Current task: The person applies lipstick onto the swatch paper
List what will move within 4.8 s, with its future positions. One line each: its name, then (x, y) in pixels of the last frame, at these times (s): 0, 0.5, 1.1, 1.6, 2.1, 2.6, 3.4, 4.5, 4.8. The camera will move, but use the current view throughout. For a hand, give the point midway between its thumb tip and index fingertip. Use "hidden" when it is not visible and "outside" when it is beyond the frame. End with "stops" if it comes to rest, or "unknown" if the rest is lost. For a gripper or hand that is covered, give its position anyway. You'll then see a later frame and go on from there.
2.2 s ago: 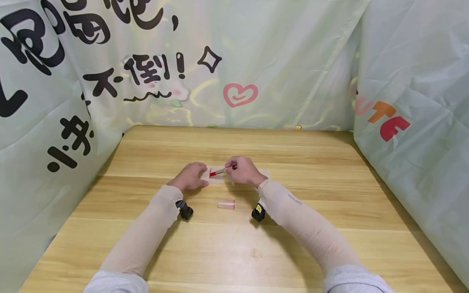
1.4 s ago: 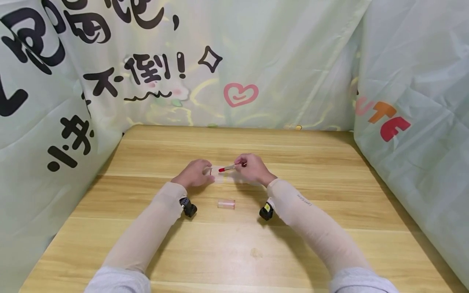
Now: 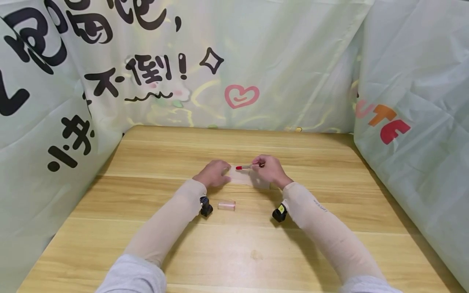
red lipstick tube: (249, 166) (250, 166) (250, 167) (249, 167) (249, 169) (250, 171) (250, 173) (250, 178) (250, 178)
right hand: (256, 166) (257, 166) (256, 167) (256, 168) (256, 168) (256, 170) (257, 172) (257, 178) (257, 178)

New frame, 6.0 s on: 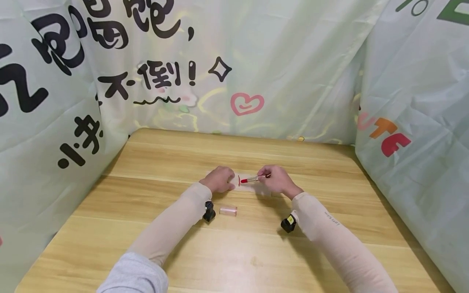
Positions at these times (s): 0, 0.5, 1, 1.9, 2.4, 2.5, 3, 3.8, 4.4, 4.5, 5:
red lipstick tube: (256, 178) (258, 177) (262, 176) (274, 176) (274, 176) (274, 176) (274, 176) (274, 179) stops
left hand: (239, 183) (240, 180) (245, 180) (256, 181) (259, 184) (260, 185) (259, 187) stops
right hand: (262, 178) (265, 177) (270, 175) (281, 176) (282, 177) (282, 177) (281, 176) (281, 179) (282, 180) stops

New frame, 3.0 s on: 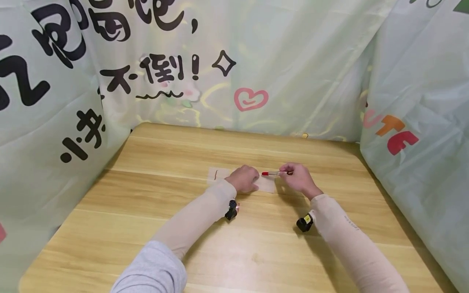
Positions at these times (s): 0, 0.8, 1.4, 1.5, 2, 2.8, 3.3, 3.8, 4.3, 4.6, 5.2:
red lipstick tube: (277, 173) (277, 176) (278, 177) (278, 178) (279, 179) (279, 182) (278, 183) (278, 183) (279, 181) (279, 180) (280, 177)
right hand: (284, 173) (285, 177) (285, 178) (285, 178) (286, 181) (286, 183) (286, 184) (286, 182) (288, 181) stops

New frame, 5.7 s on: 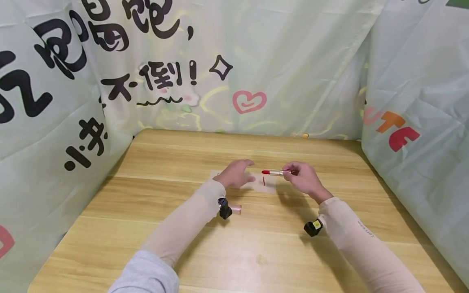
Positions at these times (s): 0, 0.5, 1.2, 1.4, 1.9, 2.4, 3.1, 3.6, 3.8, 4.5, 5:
red lipstick tube: (278, 173) (274, 169) (267, 167) (265, 167) (261, 167) stops
left hand: (259, 172) (256, 167) (258, 165) (260, 165) (263, 165) (263, 163) (262, 163) stops
right hand: (287, 173) (283, 169) (278, 168) (276, 168) (273, 167) (268, 168) (266, 169) stops

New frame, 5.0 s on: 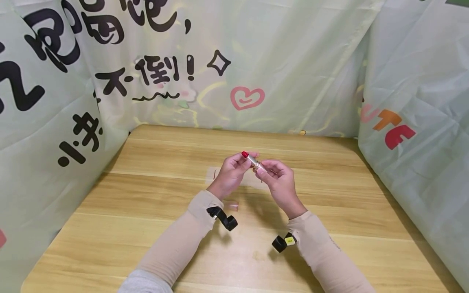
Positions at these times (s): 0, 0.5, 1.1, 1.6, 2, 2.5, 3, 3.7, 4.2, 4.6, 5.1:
red lipstick tube: (256, 163) (256, 164) (257, 163) (258, 164) (258, 164) (261, 162) (265, 166) (268, 177) stops
clear pink lipstick cap: (232, 207) (232, 207) (232, 207) (232, 207) (232, 207) (232, 207) (232, 207) (232, 207) (231, 206) (232, 206) (239, 197)
left hand: (258, 158) (256, 159) (256, 160) (256, 160) (256, 156) (249, 152) (252, 173) (244, 198) (239, 207) (237, 210) (245, 199)
right hand: (263, 168) (262, 168) (263, 168) (263, 168) (262, 168) (267, 166) (273, 170) (275, 179) stops

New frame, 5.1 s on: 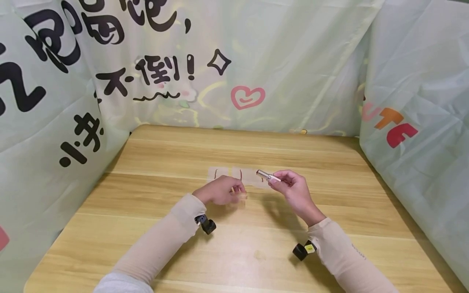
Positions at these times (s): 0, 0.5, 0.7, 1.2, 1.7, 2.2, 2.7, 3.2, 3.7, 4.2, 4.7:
red lipstick tube: (269, 177) (268, 175) (267, 174) (266, 175) (265, 175) (263, 175) (263, 175) stops
clear pink lipstick cap: (240, 196) (242, 184) (244, 180) (245, 174) stops
left hand: (246, 198) (249, 186) (250, 182) (252, 177) (254, 177) stops
right hand: (276, 180) (276, 177) (275, 177) (272, 176) (271, 176) (270, 175) (269, 175) (268, 175) (266, 176) stops

